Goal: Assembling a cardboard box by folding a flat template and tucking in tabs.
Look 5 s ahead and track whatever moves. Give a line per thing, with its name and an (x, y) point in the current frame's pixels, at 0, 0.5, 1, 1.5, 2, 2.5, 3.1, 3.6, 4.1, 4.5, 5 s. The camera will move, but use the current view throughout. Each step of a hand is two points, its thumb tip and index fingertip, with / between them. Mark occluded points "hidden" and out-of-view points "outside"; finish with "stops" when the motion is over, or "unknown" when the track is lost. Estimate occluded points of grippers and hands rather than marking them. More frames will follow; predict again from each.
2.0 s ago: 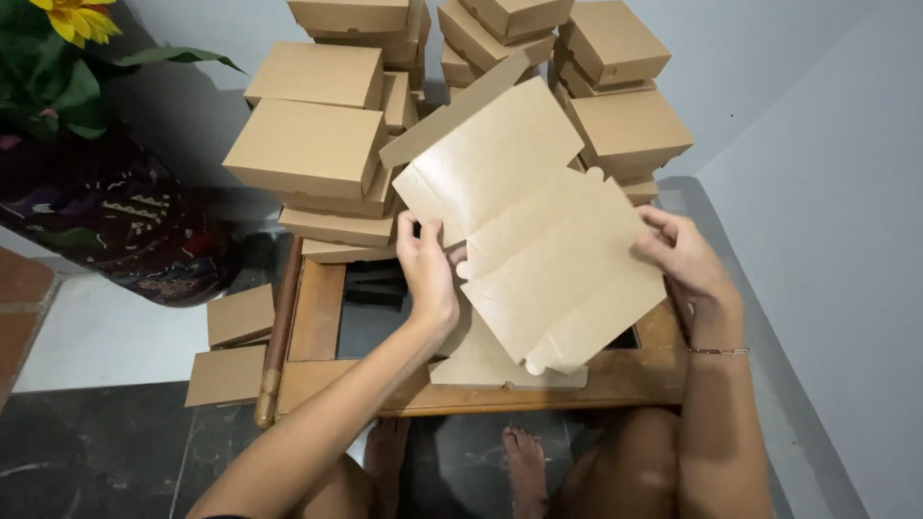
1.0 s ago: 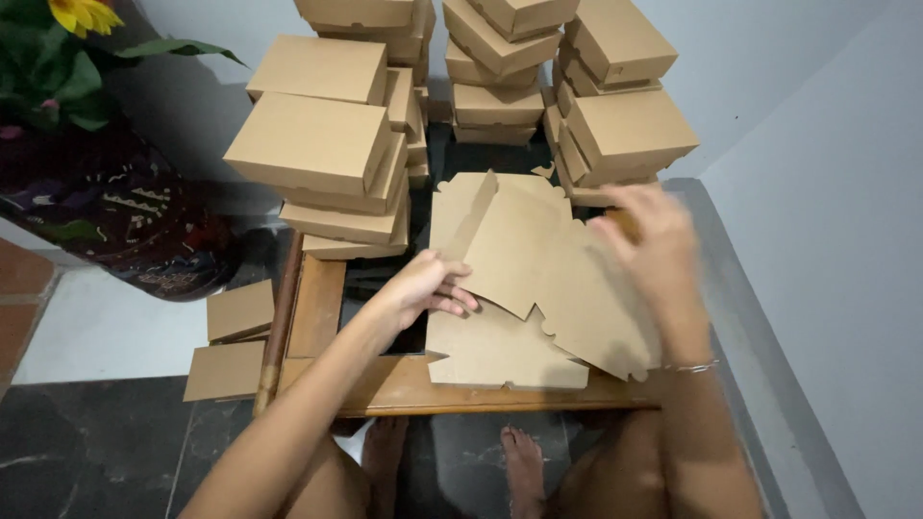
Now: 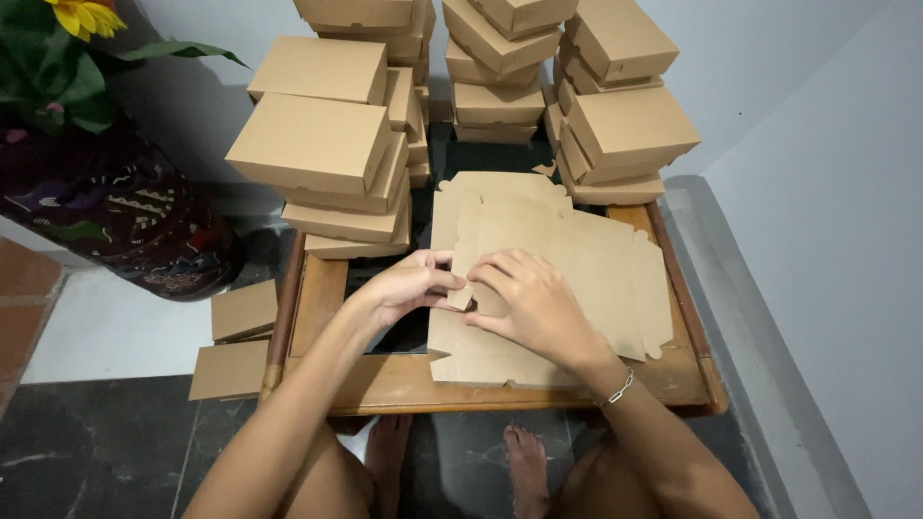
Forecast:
left hand: (462, 281)/(471, 272) (461, 283)/(459, 296) (455, 288)/(452, 272) (446, 308)/(452, 301) (458, 290)/(454, 294) (459, 292)/(461, 268) (456, 289)/(459, 273) (454, 286)/(458, 268) (454, 284)/(461, 264) (451, 286)/(460, 268) (451, 286)/(458, 274)
right hand: (469, 321)/(471, 280) (470, 326)/(472, 290) (459, 322)/(473, 303) (465, 306)/(475, 305) (477, 300)/(481, 296) (467, 305)/(479, 280) (459, 304)/(480, 285) (475, 303)/(473, 298) (470, 315)/(463, 304) stops

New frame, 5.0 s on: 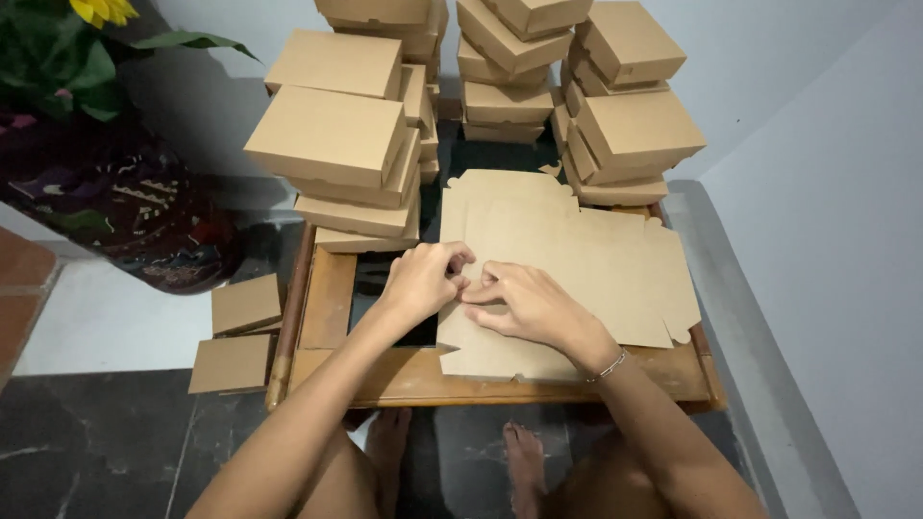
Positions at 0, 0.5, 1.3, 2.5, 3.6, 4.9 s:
flat brown cardboard box template: (575, 268) (573, 266) (575, 261) (557, 255) stops
left hand: (458, 283)/(465, 272) (462, 282)/(465, 267) (470, 257)/(477, 251) (482, 286)/(476, 283) (475, 299)/(471, 306) (480, 292)/(498, 284)
right hand: (477, 317)/(466, 305) (490, 317)/(478, 307) (512, 326)/(508, 281) (508, 318)/(512, 309) (507, 294)/(513, 304) (522, 310)/(528, 272)

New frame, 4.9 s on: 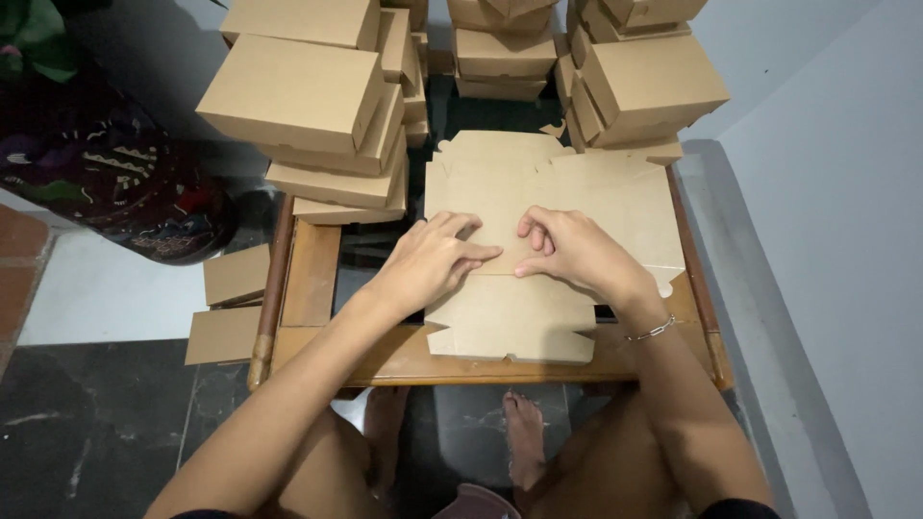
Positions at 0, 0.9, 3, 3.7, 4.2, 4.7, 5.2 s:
left hand: (474, 263)/(494, 255) (463, 273)/(493, 223) (358, 477)/(368, 465) (362, 490)/(374, 481) (359, 490)/(363, 483) (372, 484)/(365, 489) (485, 338)/(493, 312)
right hand: (519, 282)/(526, 241) (479, 270)/(495, 224) (484, 275)/(490, 239) (497, 276)/(494, 241) (515, 276)/(496, 239) (471, 278)/(485, 226) (513, 291)/(521, 226)

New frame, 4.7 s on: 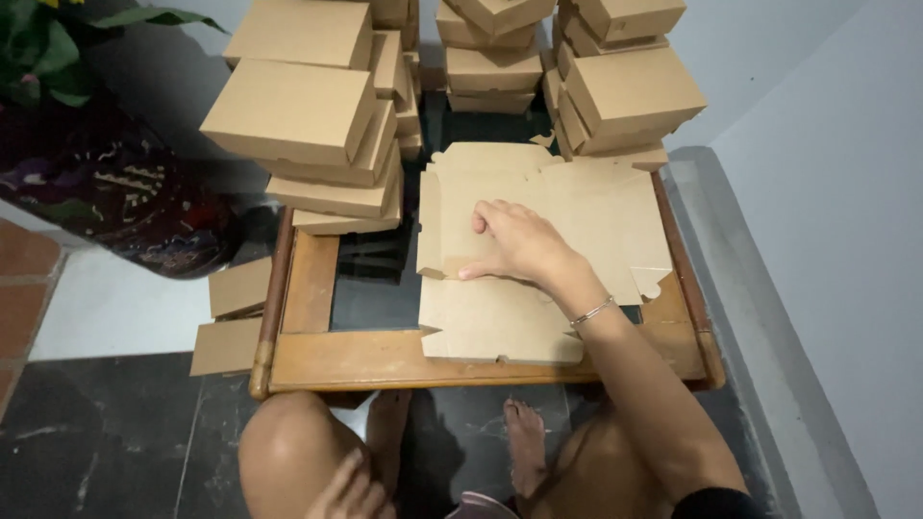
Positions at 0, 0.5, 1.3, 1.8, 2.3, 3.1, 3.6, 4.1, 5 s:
flat brown cardboard box template: (544, 228) (548, 230) (540, 238) (527, 238) (524, 240) (518, 230) (517, 223) stops
left hand: (378, 489)/(372, 494) (482, 338)/(489, 312) (497, 269)/(491, 265) (487, 268)/(478, 257) (498, 283)/(489, 281) (512, 343)/(499, 274) (492, 385)/(502, 275) (501, 381)/(523, 276) (523, 341)/(514, 253)
right hand: (469, 283)/(482, 233) (510, 294)/(516, 232) (524, 303)/(535, 249) (524, 302)/(525, 278) (524, 288)/(524, 278) (519, 266)/(523, 264) (528, 267)/(541, 241) (534, 268)/(543, 242) (512, 271)/(540, 237)

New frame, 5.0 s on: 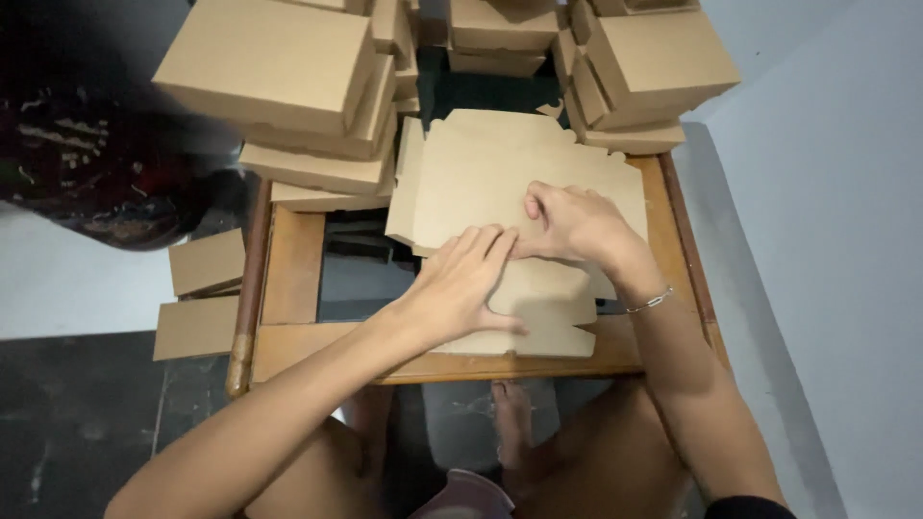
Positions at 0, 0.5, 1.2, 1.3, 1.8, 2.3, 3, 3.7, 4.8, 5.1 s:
flat brown cardboard box template: (521, 202) (525, 198) (522, 198) (521, 196) (523, 199) (521, 200) (520, 200) (531, 194) (476, 197) (471, 197)
left hand: (520, 334)/(513, 238) (514, 304)/(504, 234) (511, 300)/(505, 234) (511, 300)/(504, 234) (510, 298)/(508, 234) (495, 273)/(506, 234) (490, 251)/(491, 248) (515, 254)/(515, 209) (437, 217)/(359, 130) (407, 210)/(345, 128)
right hand: (508, 257)/(540, 220) (536, 256)/(548, 224) (564, 265)/(524, 270) (555, 264)/(521, 277) (569, 246)/(540, 256) (548, 269)/(516, 270) (527, 260)/(522, 250) (551, 255)/(544, 248) (478, 296)/(464, 235) (493, 324)/(486, 242)

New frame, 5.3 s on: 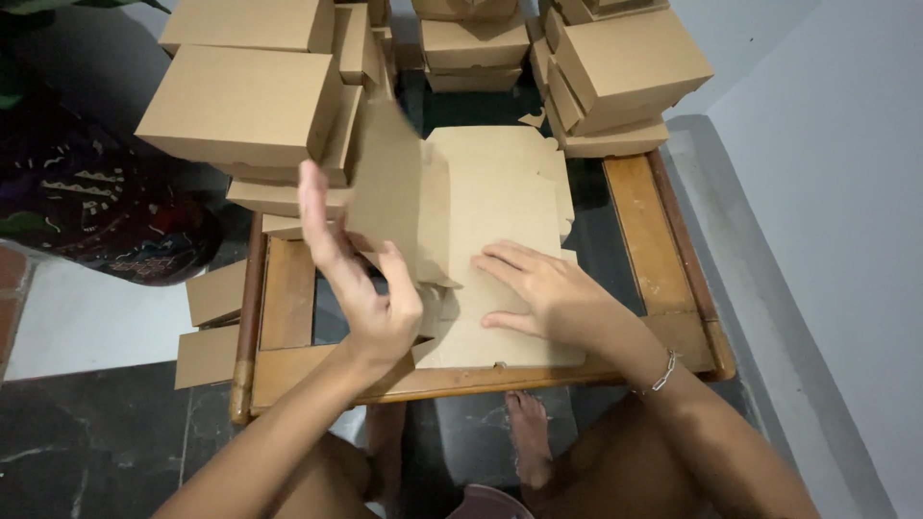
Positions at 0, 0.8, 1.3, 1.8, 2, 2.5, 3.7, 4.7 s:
left hand: (380, 238)/(305, 188) (456, 304)/(480, 269) (460, 290)/(486, 258) (461, 295)/(475, 274) (461, 296)/(473, 274) (486, 299)/(482, 286) (495, 295)/(483, 291) (474, 282)/(492, 262)
right hand: (483, 327)/(475, 261) (524, 326)/(517, 251) (500, 340)/(493, 267) (501, 323)/(503, 293) (502, 315)/(502, 296) (525, 301)/(506, 289) (528, 330)/(522, 285) (521, 265)/(520, 254)

